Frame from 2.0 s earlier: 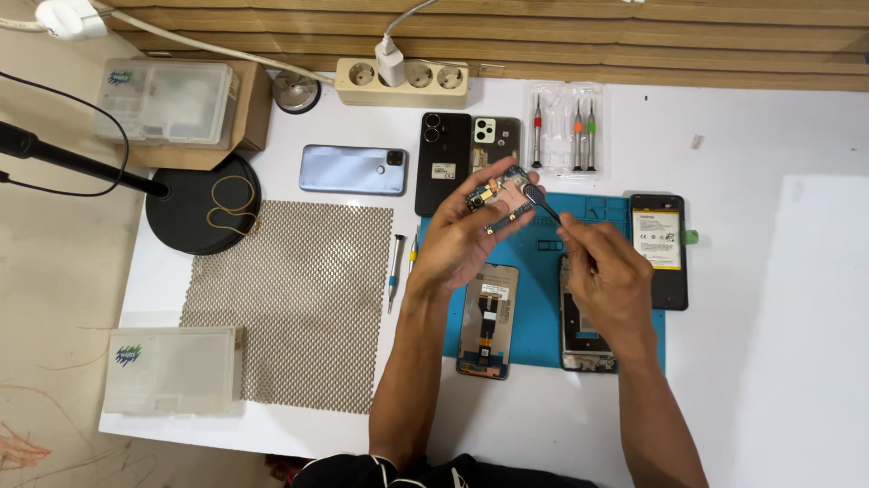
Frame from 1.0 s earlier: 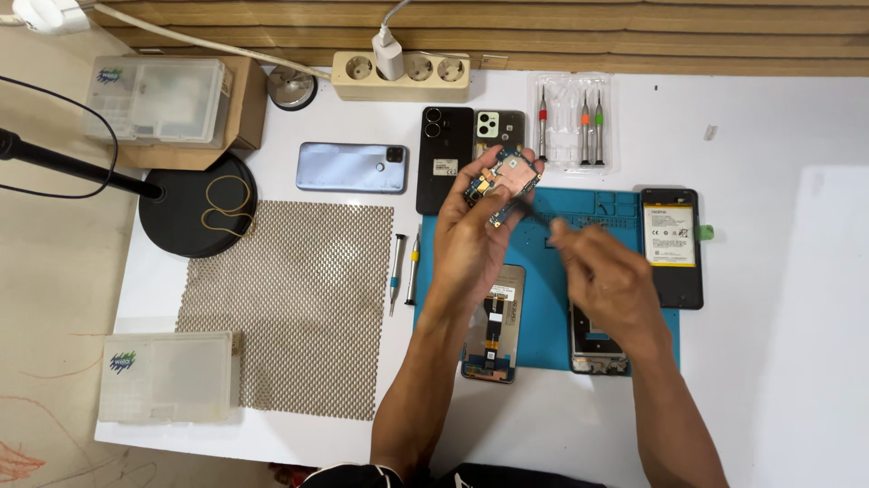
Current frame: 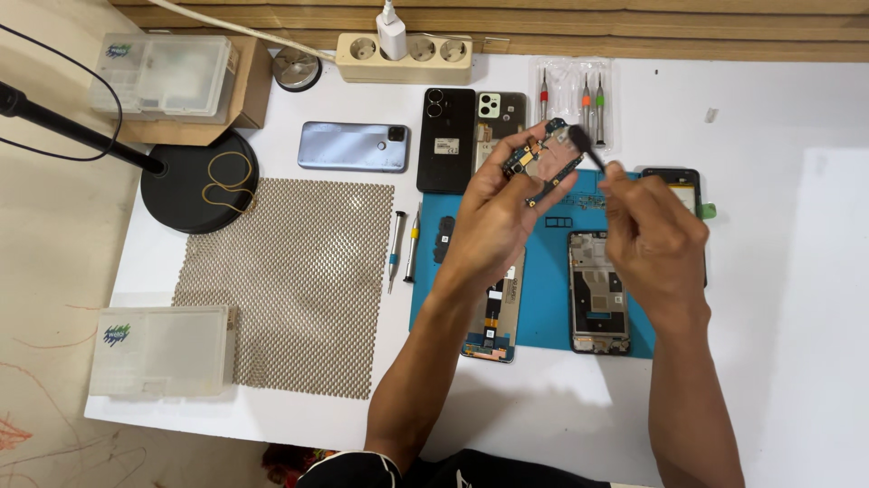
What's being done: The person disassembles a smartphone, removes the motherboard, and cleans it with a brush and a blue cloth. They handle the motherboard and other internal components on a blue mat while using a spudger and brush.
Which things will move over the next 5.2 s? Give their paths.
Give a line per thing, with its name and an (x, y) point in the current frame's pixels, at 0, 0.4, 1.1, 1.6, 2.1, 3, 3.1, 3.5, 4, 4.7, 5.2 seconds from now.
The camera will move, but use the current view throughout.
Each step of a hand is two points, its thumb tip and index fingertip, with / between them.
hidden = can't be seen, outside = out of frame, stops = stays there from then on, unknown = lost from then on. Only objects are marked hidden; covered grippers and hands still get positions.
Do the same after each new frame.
phone motherboard with copper shield: (545, 159) (551, 167) (558, 203) (558, 209) (552, 211) (570, 202) (569, 205) (570, 200) (570, 201) (545, 184) (547, 179)
black brush with white bristles: (610, 175) (620, 172) (614, 196) (606, 198) (598, 206) (623, 199) (616, 208) (623, 195) (628, 197) (637, 206) (631, 208)
left hand: (539, 170)/(546, 131) (541, 180)/(559, 139) (558, 210)/(559, 192) (554, 220)/(549, 205) (549, 208)/(538, 204) (559, 205)/(564, 194) (560, 205)/(568, 195) (561, 201)/(564, 192) (562, 199)/(564, 199) (541, 185)/(543, 177) (539, 176)/(544, 154)
right hand: (609, 180)/(607, 185) (618, 180)/(620, 164) (578, 211)/(592, 177) (570, 213)/(580, 197) (588, 204)/(597, 192) (613, 194)/(624, 189) (608, 203)/(616, 199) (615, 191)/(625, 187) (625, 196)/(628, 186) (627, 204)/(637, 194) (618, 210)/(626, 199)

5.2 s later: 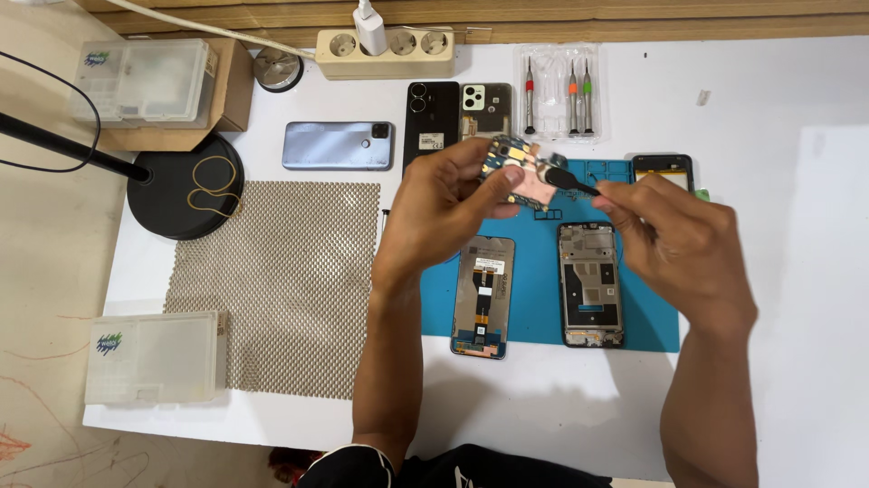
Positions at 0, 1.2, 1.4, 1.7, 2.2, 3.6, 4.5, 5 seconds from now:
phone motherboard with copper shield: (524, 174) (541, 159) (536, 154) (556, 156) (538, 136) (529, 168) (572, 240) (578, 285)
black brush with white bristles: (612, 199) (602, 210) (608, 210) (610, 212) (613, 196) (619, 339) (633, 365) (639, 368)
small square camera module: hidden (509, 146) (501, 142) (521, 147) (497, 152) (481, 190) (504, 267) hidden
left hand: (515, 171)/(521, 147) (533, 158)/(527, 154) (522, 153)/(520, 153) (544, 155)/(537, 158) (530, 141)/(524, 136) (518, 186)/(488, 112) (558, 272)/(544, 199) (554, 298)/(559, 276)
right hand: (599, 202)/(607, 191) (578, 215)/(580, 207) (589, 214)/(591, 209) (579, 216)/(579, 209) (596, 196)/(603, 186) (652, 396)/(605, 345) (649, 405)/(616, 379) (654, 405)/(604, 367)

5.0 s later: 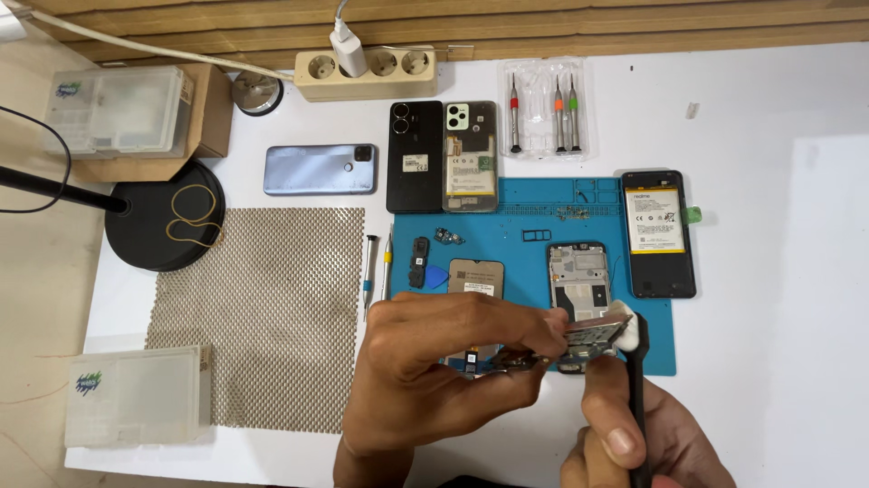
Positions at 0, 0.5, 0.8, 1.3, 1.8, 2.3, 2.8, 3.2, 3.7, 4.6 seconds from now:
phone motherboard with copper shield: (570, 342) (566, 354) (538, 316) (526, 251) (508, 193) (507, 195) (494, 173) (495, 166) (500, 173) (498, 200)
black brush with white bristles: (637, 419) (636, 421) (630, 417) (636, 374) (574, 227) (587, 210) (596, 198) (597, 200) (615, 209) (569, 226)
small square camera module: hidden hidden hidden (476, 276) (470, 223) (465, 215) (458, 191) (460, 185) (462, 193) hidden
left hand: (546, 353)/(550, 334) (539, 372)/(551, 343) (536, 323)/(532, 294) (520, 279)/(511, 218) (509, 222)/(495, 164) (504, 215)/(483, 150) (491, 191)/(471, 129) (492, 185)/(478, 130) (496, 195)/(486, 133) (458, 152)/(523, 99)
right hand: (654, 462)/(601, 415) (652, 463)/(622, 435) (653, 446)/(617, 416) (685, 408)/(626, 373) (576, 232)/(575, 208) (599, 216)/(594, 192) (596, 199)/(596, 181) (592, 201)/(593, 184) (599, 208)/(590, 202) (563, 227)/(555, 216)

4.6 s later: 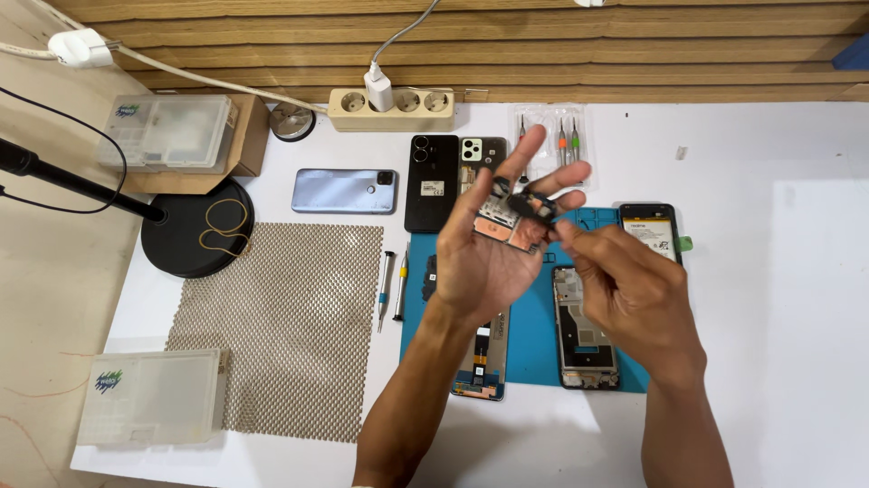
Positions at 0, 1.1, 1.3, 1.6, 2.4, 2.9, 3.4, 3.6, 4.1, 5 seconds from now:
phone motherboard with copper shield: (513, 217) (504, 224) (511, 228) (529, 226) (525, 217) (526, 217) (531, 220) stops
black brush with white bristles: (576, 241) (607, 244) (598, 244) (614, 239) (621, 235) (624, 228) (621, 242) (636, 248) (625, 244) (622, 238)
left hand: (480, 174)/(537, 133) (484, 217)/(534, 135) (499, 227)/(545, 156) (537, 219)/(546, 160) (538, 215)/(507, 155) (535, 216)/(507, 156) (545, 219)/(514, 157) (549, 222)/(520, 160) (546, 224)/(515, 159) (545, 225)/(512, 159)
right hand: (571, 242)/(564, 232) (599, 238)/(602, 226) (591, 243)/(597, 231) (612, 239)/(618, 223) (617, 234)/(620, 221) (626, 234)/(624, 216) (623, 249)/(616, 228) (644, 254)/(635, 230) (630, 253)/(625, 240) (624, 250)/(622, 237)

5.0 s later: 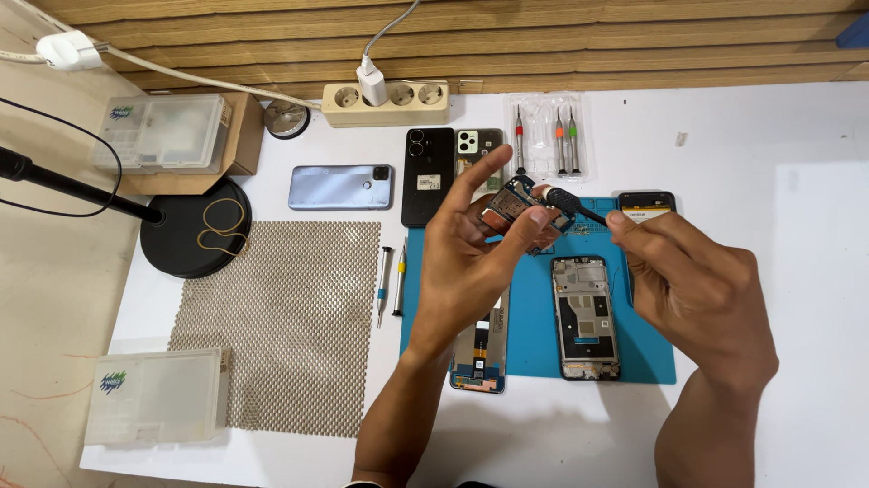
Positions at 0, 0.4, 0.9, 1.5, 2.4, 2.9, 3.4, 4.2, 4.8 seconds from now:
phone motherboard with copper shield: (525, 213) (523, 211) (523, 212) (525, 211) (505, 202) (517, 200) (543, 214) (569, 217) (550, 224)
black brush with white bristles: (618, 228) (623, 227) (619, 231) (639, 229) (622, 232) (662, 236) (626, 220) (625, 213) (615, 222)
left hand: (539, 216)/(504, 150) (535, 214)/(499, 145) (535, 214)/(500, 146) (531, 210)/(498, 144) (515, 198)/(476, 134) (524, 204)/(490, 136) (547, 221)/(523, 157) (556, 242)/(570, 217) (554, 234)/(556, 183)
right hand: (620, 239)/(618, 227) (628, 238)/(626, 220) (628, 244)/(619, 224) (644, 232)/(649, 220) (625, 247)/(623, 221) (631, 234)/(642, 223) (595, 235)/(583, 224) (617, 211)/(599, 208) (587, 225)/(582, 211)

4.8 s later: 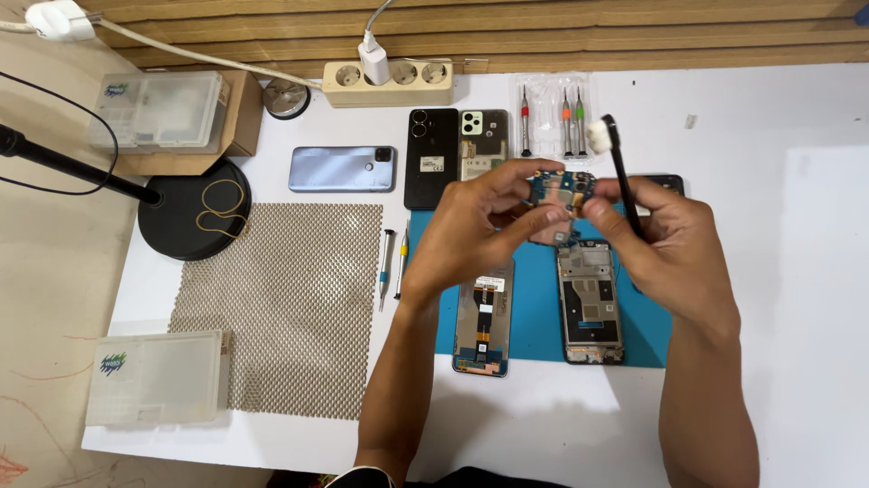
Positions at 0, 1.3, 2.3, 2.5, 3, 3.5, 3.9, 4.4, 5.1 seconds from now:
phone motherboard with copper shield: (558, 205) (443, 227) (492, 248) stops
black brush with white bristles: (629, 201) (539, 321) stops
blue plastic pry pick: hidden (441, 269) (522, 233) (524, 234) (529, 233) (528, 237) (529, 239) (528, 244) (571, 248)
left hand: (563, 214)/(566, 162) (445, 227)/(442, 209) (496, 244)/(498, 234) (500, 244)/(502, 232) (503, 245)/(506, 234) (504, 246)/(507, 236) (506, 247)/(509, 238) (509, 248)/(514, 240) (501, 240)/(505, 234)
right hand: (596, 206)/(591, 192) (449, 288)/(460, 266) (524, 237)/(525, 228) (527, 238)/(527, 230) (529, 239)/(533, 233) (528, 241)/(529, 233) (529, 245)/(529, 235) (530, 247)/(529, 234) (568, 252)/(558, 249)

